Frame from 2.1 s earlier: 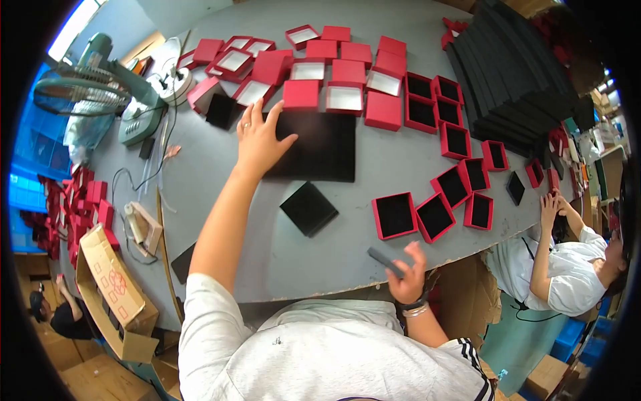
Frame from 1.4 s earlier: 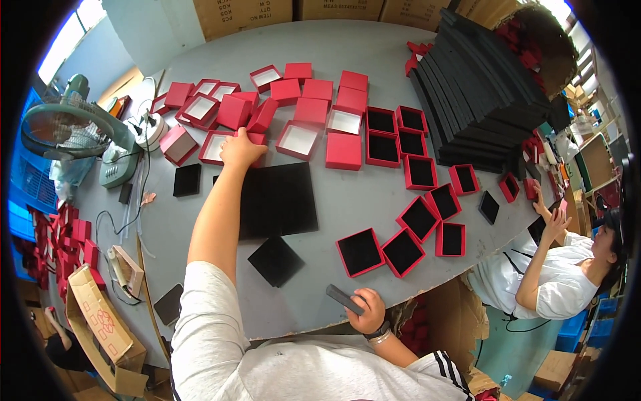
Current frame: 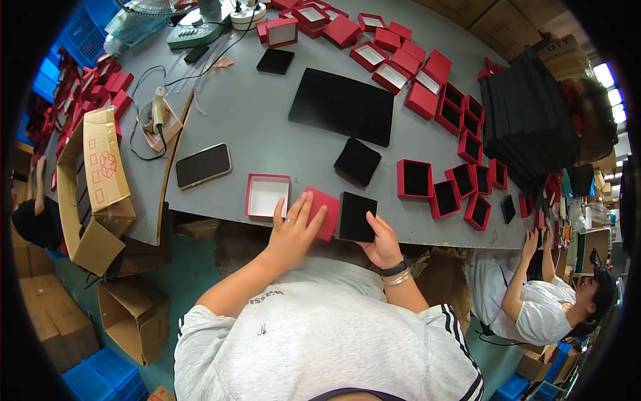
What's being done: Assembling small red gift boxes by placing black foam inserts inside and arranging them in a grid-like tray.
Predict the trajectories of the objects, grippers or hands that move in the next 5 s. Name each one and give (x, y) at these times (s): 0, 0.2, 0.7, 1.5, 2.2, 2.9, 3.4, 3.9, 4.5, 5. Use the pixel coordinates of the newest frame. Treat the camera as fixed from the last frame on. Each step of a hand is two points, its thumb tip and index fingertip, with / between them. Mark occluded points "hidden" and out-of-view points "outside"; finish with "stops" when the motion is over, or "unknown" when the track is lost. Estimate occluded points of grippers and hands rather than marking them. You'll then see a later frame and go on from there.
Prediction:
black foam insert: (357, 218) (381, 210) (352, 195) (334, 191) (337, 200) (336, 202) (336, 202) (328, 204) (327, 205) (343, 196)
red gift box: (320, 213) (331, 229) (314, 194) (321, 203) (330, 207) (333, 205) (334, 205) (332, 204) (333, 204) (343, 197)
left hand: (309, 231)/(318, 205) (318, 231)/(318, 208) (305, 221)/(293, 193) (311, 226)/(310, 220) (314, 229)/(306, 227) (311, 235)/(304, 232) (310, 235)/(304, 233) (313, 234)/(308, 200) (312, 233)/(309, 200) (315, 234)/(319, 216)
right hand: (369, 214)/(355, 208) (392, 213)/(384, 205) (353, 200)/(365, 175) (331, 192)/(346, 177) (329, 227)/(337, 204) (336, 231)/(337, 220) (329, 221)/(328, 202) (311, 228)/(311, 202) (314, 221)/(312, 200) (355, 180)/(367, 143)

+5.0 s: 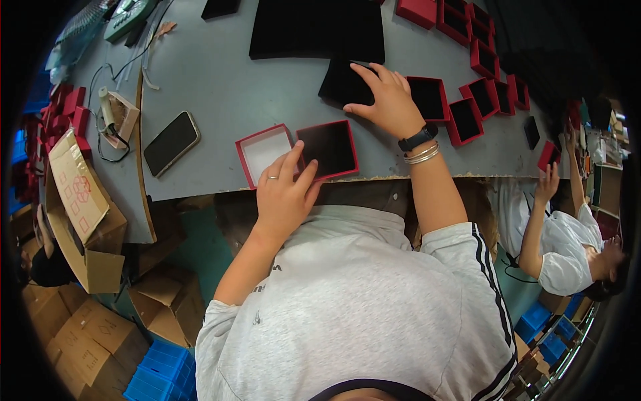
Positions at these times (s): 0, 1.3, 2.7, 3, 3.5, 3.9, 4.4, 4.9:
black foam insert: (348, 83) (269, 149) (274, 142) (274, 143) (270, 150) (267, 144) hidden hidden
red gift box: (265, 153) (272, 156) (275, 147) (275, 147) (272, 151) (267, 146) (466, 110) (467, 115)
left hand: (313, 183)/(313, 162) (279, 180)/(244, 127) (275, 169)/(238, 128) (282, 172)/(240, 127) (285, 175)/(244, 130) (283, 173)/(239, 128) (226, 58)/(202, 33) (316, 114)/(311, 88)
right hand: (350, 109)/(356, 64) (282, 181)/(267, 149) (283, 189)/(270, 167) (291, 193)/(280, 174) (286, 174)/(281, 127) (296, 169)/(286, 151) (464, 105)/(469, 96) outside

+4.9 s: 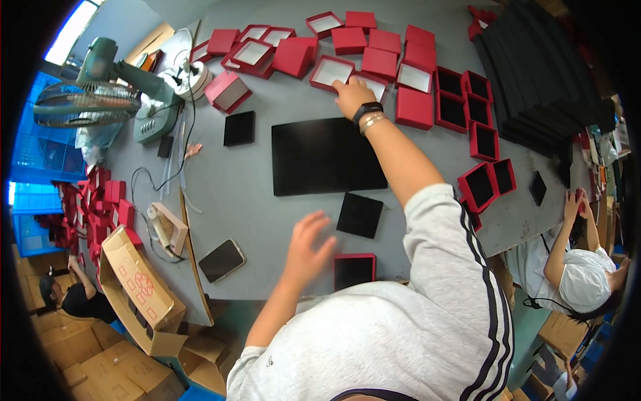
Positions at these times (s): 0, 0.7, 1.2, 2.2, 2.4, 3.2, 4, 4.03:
black foam insert: (354, 272) (354, 272) (354, 272) (354, 272) (354, 272) (354, 272) (338, 281) (338, 281)
black foam insert: (360, 215) (360, 215) (302, 265) (302, 259) (302, 256) (302, 254) (311, 251) (310, 251)
red gift box: (355, 271) (355, 271) (355, 271) (355, 271) (355, 271) (355, 271) (339, 281) (338, 282)
red gift box: (369, 87) (296, 227) (294, 230) (308, 265) (306, 265) (306, 259) stops
red gift box: (332, 73) (265, 262) (261, 258) (270, 270) stops
left hand: (333, 243)/(327, 221) (296, 282)/(282, 272) (301, 260)/(290, 251) (309, 280)/(295, 273) (308, 279)/(297, 277) (304, 277)/(299, 273) (314, 276)/(304, 273) (314, 276)/(303, 273)
right hand: (337, 99)/(338, 86) (313, 251)/(308, 245) (325, 275)/(328, 274) (303, 284)/(295, 255) (306, 269)/(299, 245) (307, 278)/(299, 255) (342, 280)/(331, 266) (340, 281)/(329, 265)

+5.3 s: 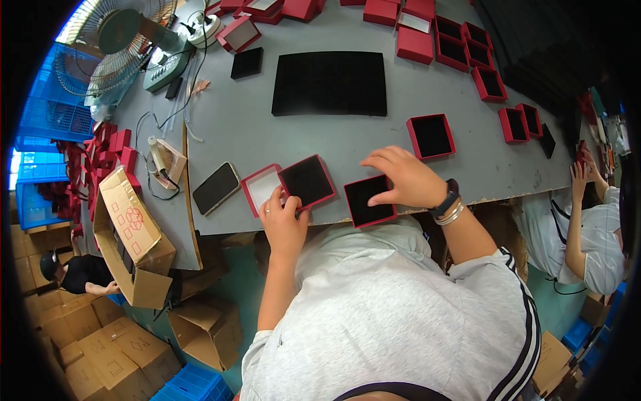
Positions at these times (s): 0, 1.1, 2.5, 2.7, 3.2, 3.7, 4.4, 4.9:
red gift box: (263, 188) (292, 174) (263, 179) stops
red gift box: (415, 45) (415, 45) (317, 173) (317, 160) (323, 158) (321, 157) (318, 152) (321, 147)
red gift box: (419, 8) (419, 8) (419, 8) (419, 8) (419, 8) (413, 18) (399, 78) (404, 81)
red gift box: outside outside outside outside outside outside (395, 46) (404, 51)
red gift box with black foam: hidden hidden (401, 86) (409, 82) (468, 81) stops
left hand: (303, 208)/(297, 205) (307, 199)/(293, 181) (327, 198)/(330, 193) (326, 182)/(328, 178) (331, 185)/(331, 177) (326, 199)/(320, 192) (331, 174)/(326, 172) (334, 170)/(328, 171)
right hand: (372, 188)/(368, 170) (462, 117)/(465, 97) (353, 147)/(349, 120) (401, 105)/(406, 84) (438, 50)/(448, 34) outside (375, 57)/(383, 38) (389, 63)/(398, 43)

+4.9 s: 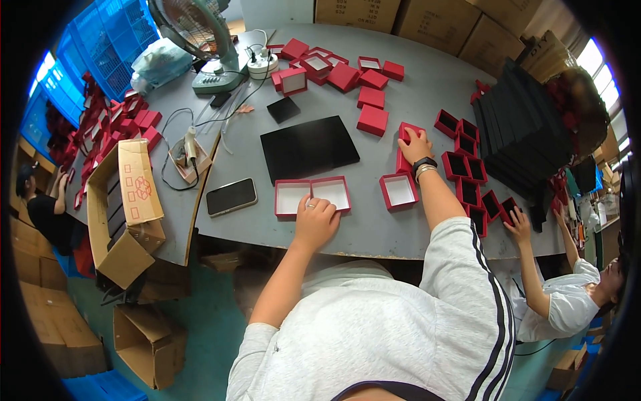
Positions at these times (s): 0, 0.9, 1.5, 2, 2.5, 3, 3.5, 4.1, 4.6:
red gift box: (330, 193) (307, 204) (304, 205) (304, 205) (304, 205) (309, 196) (313, 192) (352, 187) (352, 187)
red gift box: (399, 190) (399, 190) (399, 190) (398, 190) (418, 204) (418, 196) stops
red gift box: (405, 159) (402, 160) (392, 221) (372, 222) (378, 208) (385, 203) stops
red gift box: (411, 135) (410, 134) (371, 181) (342, 193) (338, 207) (359, 224) stops
red gift box: (373, 120) (373, 120) (373, 120) (373, 120) (373, 120) (373, 120) (365, 129) (331, 170) (294, 183)
left hand: (337, 214)/(332, 213) (312, 224)/(309, 216) (361, 230)/(356, 204) (353, 215)/(349, 216) (359, 215)/(357, 216) (323, 226)/(314, 211) (312, 232)/(300, 221) (322, 237)/(316, 230) (292, 192)/(282, 174)
right hand: (397, 143)/(408, 128) (395, 140)/(405, 129) (396, 189)/(376, 182) (397, 203)/(398, 191) (421, 225)/(419, 220) (411, 172)/(416, 154) (363, 136)/(368, 123) (341, 164)/(336, 171) (302, 170)/(310, 188)

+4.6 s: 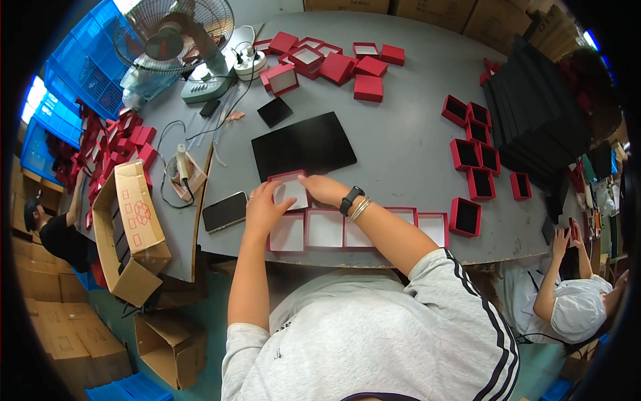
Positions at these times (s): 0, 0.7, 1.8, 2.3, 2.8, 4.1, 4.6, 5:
red gift box: (432, 230) (432, 230) (432, 230) (434, 228) (385, 257) (377, 223) stops
red gift box: (402, 219) (402, 219) (402, 219) (402, 219) (402, 219) (378, 184) (374, 191) hidden
red gift box: (359, 233) (359, 233) (339, 184) (328, 197) (332, 200) (342, 192) (341, 196) hidden
red gift box: (289, 191) (279, 196) (289, 191) (289, 191) (289, 191) (304, 195) (304, 201) hidden
large black foam sheet: (303, 146) (300, 138) (312, 134) (312, 134) (312, 134) (312, 134) (305, 135) (337, 189)
left hand: (289, 201)/(277, 182) (268, 210)/(266, 200) (292, 220)/(288, 208) (320, 248)/(317, 218) (315, 225)/(313, 211) (339, 216)/(335, 208) (273, 152)/(260, 155) (284, 215)/(277, 205)
right hand: (297, 177)/(308, 193) (324, 160)/(320, 134) (353, 173)/(348, 169) (425, 251)/(431, 221) (387, 285)/(381, 276) (377, 208)/(370, 202) (339, 128)/(347, 131) (382, 193)/(385, 188)

